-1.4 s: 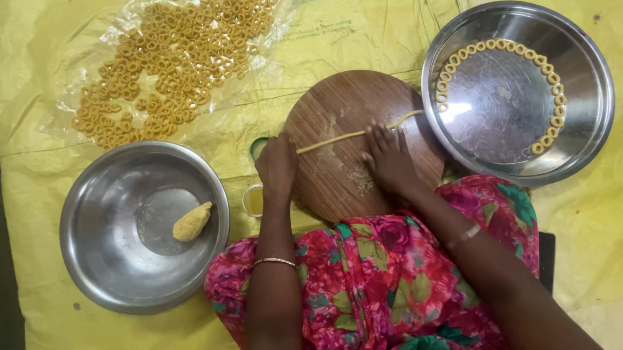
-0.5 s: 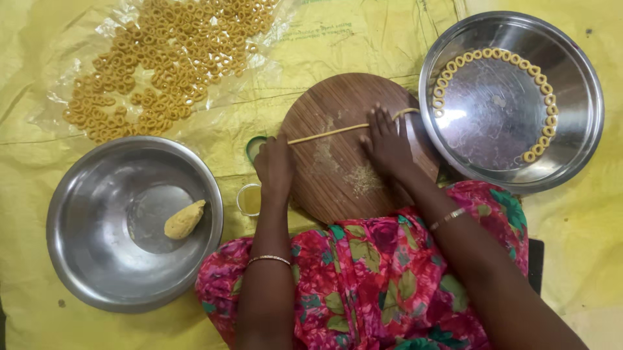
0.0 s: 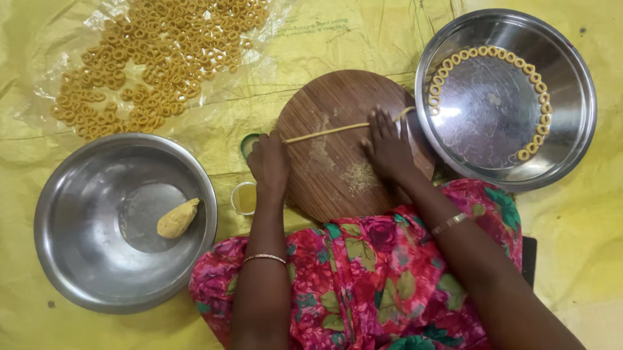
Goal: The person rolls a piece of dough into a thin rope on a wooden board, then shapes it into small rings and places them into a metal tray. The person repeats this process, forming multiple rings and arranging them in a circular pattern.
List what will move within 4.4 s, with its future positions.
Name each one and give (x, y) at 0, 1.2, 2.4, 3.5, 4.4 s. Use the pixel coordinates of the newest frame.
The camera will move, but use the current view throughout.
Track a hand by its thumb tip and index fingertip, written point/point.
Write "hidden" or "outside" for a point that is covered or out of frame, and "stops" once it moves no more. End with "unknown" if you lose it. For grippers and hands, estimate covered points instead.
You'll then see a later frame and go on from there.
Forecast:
thin yellow dough rope: (350, 126) (355, 125) (339, 89) (347, 94) (349, 92)
left hand: (282, 142)/(277, 139) (298, 138)/(295, 136) (309, 132)/(311, 138) (331, 126)/(335, 127) (340, 133)/(339, 133)
right hand: (364, 141)/(374, 113) (407, 112)/(405, 99) (325, 148)/(322, 142) (347, 137)/(343, 129) (351, 133)/(345, 124)

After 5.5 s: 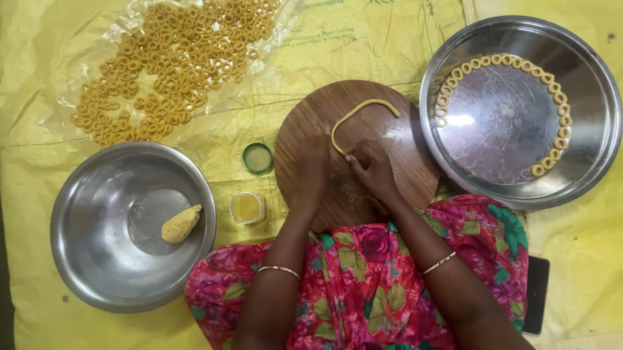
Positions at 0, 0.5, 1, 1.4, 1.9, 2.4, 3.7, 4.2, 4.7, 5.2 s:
small dough ring: hidden (336, 152) (345, 155) (347, 156) (345, 155) (342, 149) (444, 130) stops
left hand: (327, 152)/(328, 141) (334, 146)/(332, 145) (340, 151)/(342, 149) (341, 151)/(338, 141) (337, 150)/(337, 139) (334, 147)/(331, 137) (331, 148)/(330, 138) (330, 164)/(328, 162) (322, 153)/(320, 152) (333, 155)/(335, 154)
right hand: (348, 159)/(354, 153) (353, 154)/(353, 148) (352, 151)/(350, 148) (354, 151)/(352, 147) (355, 152)/(351, 147) (352, 150)/(346, 144) (450, 131)/(449, 130) (416, 140)/(428, 131) (342, 173)/(349, 167) (354, 169)/(349, 165)

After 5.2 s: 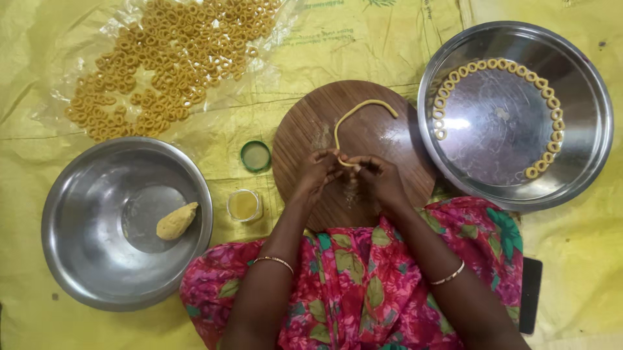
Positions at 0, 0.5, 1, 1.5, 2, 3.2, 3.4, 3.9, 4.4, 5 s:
thin yellow dough rope: (346, 117) (351, 115) (358, 108) (366, 109) (366, 115) stops
small dough ring: hidden (343, 154) (348, 156) (353, 152) (328, 138) (350, 150) (351, 150) (351, 148) (377, 139) (452, 145)
left hand: (335, 153)/(337, 152) (336, 146)/(339, 145) (343, 153)/(343, 150) (347, 154)/(345, 149) (326, 135)/(324, 130) (341, 145)/(338, 138) (337, 143)/(339, 139) (336, 143)/(337, 137) (344, 150)/(346, 136) (341, 150)/(342, 145)
right hand: (356, 168)/(351, 163) (353, 152)/(353, 147) (355, 152)/(353, 148) (353, 155)/(355, 147) (346, 173)/(342, 161) (354, 149)/(355, 142) (356, 148)/(356, 141) (358, 147)/(356, 140) (375, 148)/(380, 138) (450, 146)/(450, 146)

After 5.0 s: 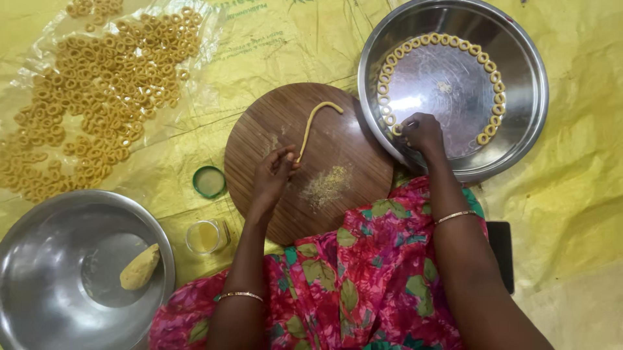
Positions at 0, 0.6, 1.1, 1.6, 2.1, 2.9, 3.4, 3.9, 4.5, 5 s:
thin yellow dough rope: (311, 120) (311, 120) (304, 122) (307, 130) (313, 130) (310, 129) (318, 136) stops
small dough ring: hidden hidden hidden hidden (298, 157) (293, 162) (270, 150) (296, 156) (299, 161) (298, 161)
left hand: (291, 154)/(293, 148) (280, 151)/(282, 146) (271, 148)/(271, 145) (281, 155)/(288, 156) (294, 152)/(297, 149) (299, 159)/(293, 157) (276, 146)/(273, 145) (292, 147)/(293, 146) (298, 154)/(296, 146) (297, 154)/(295, 145)
right hand: (403, 127)/(404, 127) (403, 125)/(406, 117) (295, 178)/(284, 169) (286, 182)/(280, 170) (310, 155)/(308, 150) (303, 162)/(302, 153) (307, 167)/(302, 159) (306, 151)/(305, 144) stops

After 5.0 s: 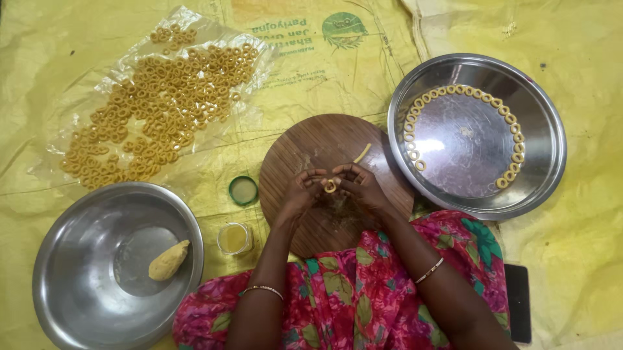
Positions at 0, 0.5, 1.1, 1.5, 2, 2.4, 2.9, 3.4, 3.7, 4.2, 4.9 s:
thin yellow dough rope: (357, 159) (357, 159) (357, 159) (357, 159) (357, 159) (357, 159) (357, 159) (357, 159) (335, 187) (321, 187) (328, 183)
small dough ring: (330, 186) (322, 181) (327, 178) (360, 162) (439, 186) (437, 185) (425, 169) (411, 148) stops
left hand: (326, 181)/(325, 173) (317, 178)/(316, 170) (319, 176)/(318, 168) (333, 185)/(330, 167) (331, 185)/(327, 173) (330, 183)/(326, 171) (329, 184)/(326, 172) (306, 174)/(305, 167) (321, 188)/(321, 180) (303, 194)/(303, 187) (265, 191)/(268, 181)
right hand: (338, 181)/(335, 172) (340, 177)/(335, 171) (336, 179)/(331, 175) (366, 168)/(370, 158) (435, 181)/(439, 179) (440, 176)/(438, 175) (439, 209)/(452, 195) (408, 181)/(418, 170) (364, 176)/(358, 164) (361, 182)/(357, 177) (311, 204)/(313, 175)

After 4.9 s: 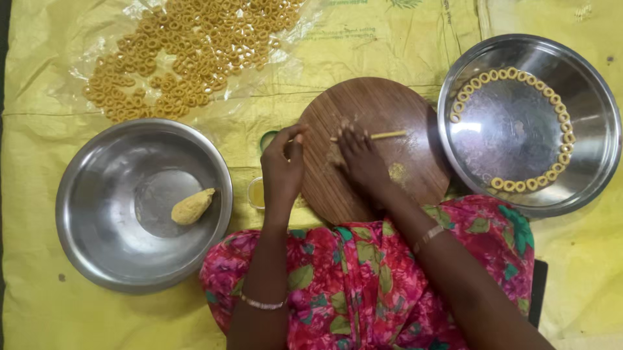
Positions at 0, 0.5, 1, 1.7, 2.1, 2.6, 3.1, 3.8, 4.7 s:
left hand: (300, 139)/(303, 129) (307, 129)/(310, 122) (312, 134)/(315, 129) (309, 134)/(311, 127) (313, 135)/(315, 128) (318, 136)/(319, 130) (324, 136)/(326, 130) stops
right hand: (335, 163)/(340, 133) (332, 164)/(339, 136) (335, 160)/(341, 132) (343, 154)/(351, 128) (349, 146)/(358, 121) (358, 147)/(367, 121) (365, 146)/(375, 121) (366, 175)/(375, 147) (370, 172)/(383, 142)

